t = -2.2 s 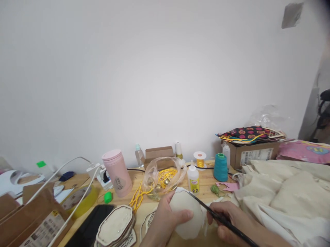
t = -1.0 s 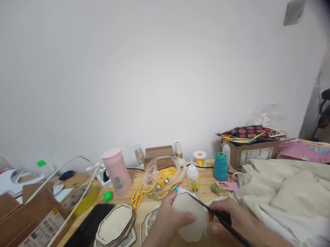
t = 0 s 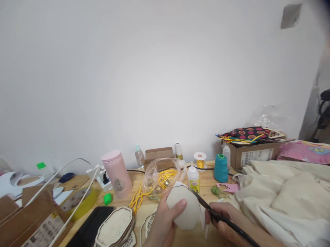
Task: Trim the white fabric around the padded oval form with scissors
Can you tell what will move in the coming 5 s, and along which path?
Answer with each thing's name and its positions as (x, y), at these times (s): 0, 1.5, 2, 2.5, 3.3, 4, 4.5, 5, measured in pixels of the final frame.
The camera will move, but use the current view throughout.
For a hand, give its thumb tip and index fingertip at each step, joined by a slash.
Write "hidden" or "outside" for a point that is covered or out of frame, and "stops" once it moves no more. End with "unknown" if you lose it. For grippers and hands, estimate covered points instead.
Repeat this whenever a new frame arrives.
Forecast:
white fabric-covered padded oval form: (184, 207) (172, 205) (181, 205) (183, 207) (184, 207) (184, 208) (183, 205) (176, 199)
black scissors: (213, 213) (208, 218) (212, 216) (216, 214) (216, 213) (216, 213) (220, 203) (214, 203)
left hand: (186, 199)/(183, 189) (175, 194)/(174, 191) (180, 195)/(176, 187) (183, 197)/(175, 185) (185, 198)/(176, 186) (185, 198)/(176, 187) (183, 197)/(177, 185) (176, 191)/(176, 182)

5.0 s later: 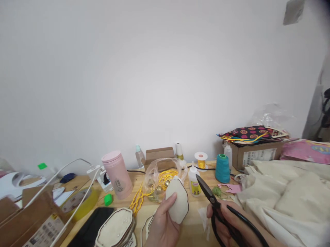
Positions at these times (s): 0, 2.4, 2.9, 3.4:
white fabric-covered padded oval form: (177, 200) (188, 211) stops
black scissors: (216, 205) hidden (216, 215) hidden
left hand: (177, 192)/(176, 183) (188, 200)/(180, 189) stops

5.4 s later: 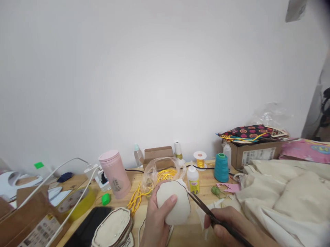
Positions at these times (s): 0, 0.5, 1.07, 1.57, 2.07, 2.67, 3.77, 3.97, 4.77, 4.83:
white fabric-covered padded oval form: (173, 202) (177, 207) (178, 208) (178, 209) (178, 208) (178, 210) stops
left hand: (175, 192)/(166, 179) (181, 197)/(170, 184) (182, 198)/(172, 186) (181, 199)/(173, 187) (181, 198)/(174, 187) (182, 200)/(174, 187) stops

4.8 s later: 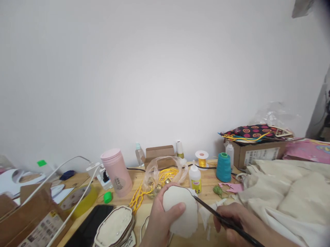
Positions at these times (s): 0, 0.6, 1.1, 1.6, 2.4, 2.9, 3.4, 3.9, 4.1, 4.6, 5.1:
white fabric-covered padded oval form: (180, 211) (182, 212) (180, 213) (185, 213) (192, 208) (204, 201) (192, 206) (186, 207) stops
black scissors: (221, 218) (220, 218) (218, 218) (218, 217) (219, 201) (228, 193) (223, 200) (219, 205) stops
left hand: (185, 202)/(175, 187) (186, 204)/(176, 189) (184, 203)/(176, 187) (188, 204)/(177, 189) (191, 209)/(203, 209) (195, 211)/(175, 175) (192, 199)/(191, 193) (187, 197)/(178, 189) (187, 196)/(179, 189) (187, 196)/(178, 189) (187, 196)/(174, 188)
right hand: (222, 239)/(220, 236) (216, 231)/(224, 236) (221, 244)/(215, 231) (218, 239)/(215, 233) (213, 214)/(207, 210) (214, 206)/(219, 206) unknown

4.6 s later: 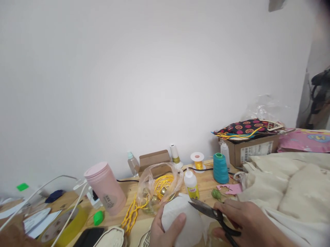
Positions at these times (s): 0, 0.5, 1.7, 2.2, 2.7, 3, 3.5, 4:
right hand: (217, 227)/(214, 217) (219, 224)/(220, 222) (220, 231)/(224, 229) (220, 225)/(224, 228) (221, 225)/(224, 228) (221, 223)/(224, 226) (220, 227)/(226, 231) (225, 233)/(223, 224)

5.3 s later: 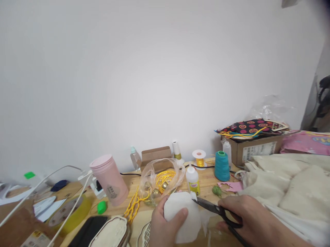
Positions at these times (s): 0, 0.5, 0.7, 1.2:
black scissors: (221, 211) (221, 212) (222, 213) (226, 206)
left hand: (184, 206)/(175, 193) (185, 205)/(176, 195) (185, 206)/(176, 195) (188, 214)/(184, 196)
right hand: (221, 221)/(229, 223) (221, 221)/(228, 226) (221, 217)/(224, 222) (216, 211)/(222, 217)

